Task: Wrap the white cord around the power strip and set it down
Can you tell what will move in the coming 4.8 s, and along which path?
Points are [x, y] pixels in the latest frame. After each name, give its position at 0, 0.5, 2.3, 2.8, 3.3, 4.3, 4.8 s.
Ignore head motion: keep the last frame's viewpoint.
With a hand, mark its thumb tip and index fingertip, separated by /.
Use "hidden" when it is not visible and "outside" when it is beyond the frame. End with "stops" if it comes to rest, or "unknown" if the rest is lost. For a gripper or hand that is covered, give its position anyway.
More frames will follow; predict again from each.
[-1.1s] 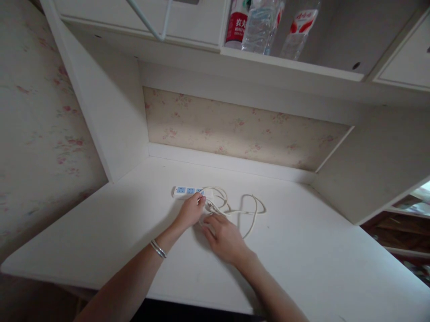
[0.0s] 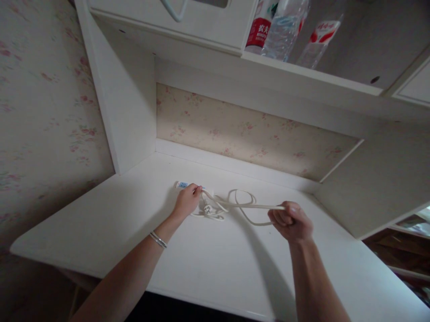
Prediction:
white power strip with blue sockets: [195, 189] [195, 188] [184, 180] [180, 168] stops
white power cord with plug: [232, 205] [254, 198] [238, 197] [234, 181] [229, 189] [225, 195] [225, 197]
left hand: [201, 187]/[201, 192] [204, 194]/[203, 200] [177, 181]/[180, 179] [184, 193]/[188, 191] [198, 228]/[210, 227] [220, 221]/[218, 219] [219, 222]/[216, 222]
right hand: [289, 207]/[292, 222] [344, 171]/[337, 164] [304, 219]/[299, 223] unknown

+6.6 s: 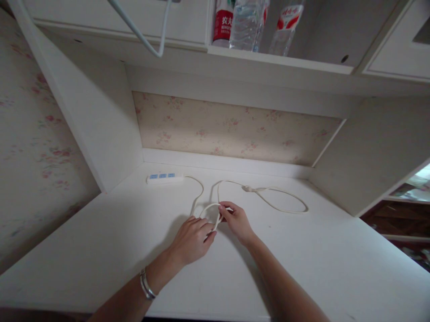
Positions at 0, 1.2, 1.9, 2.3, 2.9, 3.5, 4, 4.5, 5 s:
white power cord with plug: [218, 199] [224, 201] [218, 211] [218, 213] [227, 216] [213, 229] [209, 216] [209, 224] [202, 236]
left hand: [214, 232]/[212, 234] [219, 250]/[208, 258] [220, 229]/[211, 239] [216, 233]/[213, 240] [211, 229]/[210, 256] [216, 226]/[215, 233] [187, 249]/[191, 253] [171, 283]/[202, 279] [214, 220]/[216, 227]
right hand: [221, 207]/[218, 206] [227, 202]/[225, 201] [217, 208]/[213, 208] [220, 204]/[217, 204] [235, 197]/[231, 197] [218, 207]/[215, 205] [236, 197]/[234, 197] [234, 198]/[232, 196] [216, 208]/[212, 205]

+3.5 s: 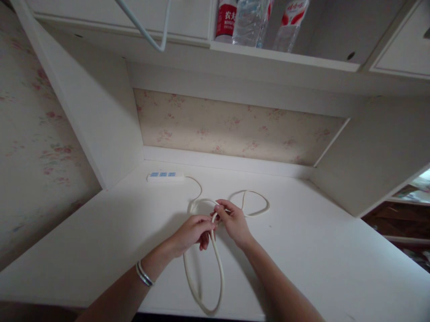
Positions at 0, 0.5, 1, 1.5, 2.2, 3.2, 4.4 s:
white power cord with plug: [214, 228] [211, 215] [208, 223] [201, 234] [203, 218] [214, 229] [202, 221]
left hand: [217, 224]/[215, 232] [188, 247]/[192, 251] [172, 281]/[203, 277] [215, 218]/[217, 226] [193, 239]/[203, 236] [188, 268]/[197, 269] [193, 228]/[198, 227]
right hand: [219, 206]/[215, 204] [237, 196]/[235, 197] [235, 197]/[233, 195] [216, 207]/[213, 204] [232, 197]/[229, 197] [250, 194]/[251, 195] [216, 199]/[212, 202]

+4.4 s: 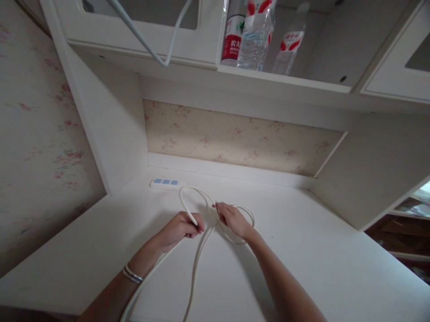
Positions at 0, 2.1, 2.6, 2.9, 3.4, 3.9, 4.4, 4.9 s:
white power strip with blue sockets: [169, 183] [169, 183] [169, 180] [170, 181] [179, 185] [204, 206] [210, 206] [200, 199]
white power cord with plug: [207, 228] [247, 202] [244, 200] [242, 199] [242, 199] [254, 203] [256, 204] [245, 207]
left hand: [197, 235]/[201, 234] [213, 194]/[213, 191] [168, 186]/[181, 179] [168, 185]/[176, 179] [182, 195]/[184, 183] [205, 219]/[205, 201] [206, 219]/[202, 203] [198, 211]/[195, 196]
right hand: [219, 207]/[214, 210] [310, 190]/[314, 194] unknown

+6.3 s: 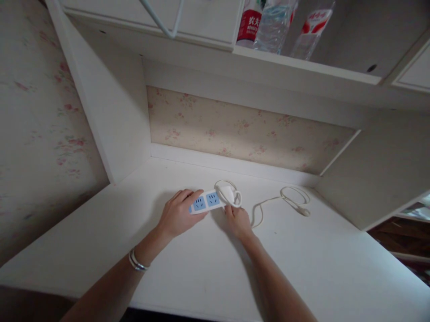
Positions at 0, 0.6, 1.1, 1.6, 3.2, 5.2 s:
white power strip with blue sockets: [210, 200] [209, 214] [221, 245] [206, 198] [216, 219] [213, 207]
white power cord with plug: [254, 206] [254, 207] [256, 222] hidden [251, 227] hidden
left hand: [203, 210]/[204, 192] [196, 219]/[207, 206] [205, 251]/[219, 235] [203, 211]/[202, 192] [209, 232]/[214, 208] [207, 223]/[211, 198]
right hand: [224, 204]/[225, 215] [225, 213]/[231, 224] [239, 200]/[235, 214] unknown

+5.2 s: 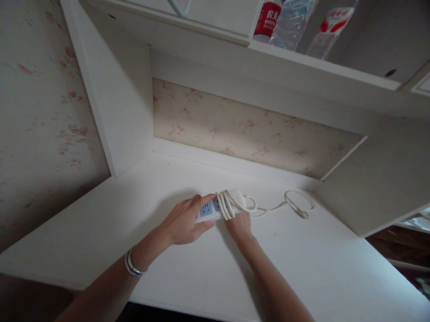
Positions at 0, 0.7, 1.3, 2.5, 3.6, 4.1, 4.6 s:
white power strip with blue sockets: [216, 207] [213, 206] [215, 205] [222, 211] [218, 226] [229, 239] [223, 214]
white power cord with plug: hidden [251, 215] [255, 214] [247, 209] [234, 223] [240, 236] hidden
left hand: [210, 222]/[214, 197] [207, 216]/[212, 193] [207, 217]/[214, 196] [215, 227]/[220, 199] [209, 237]/[217, 219] [217, 254]/[227, 233] [215, 228]/[219, 209]

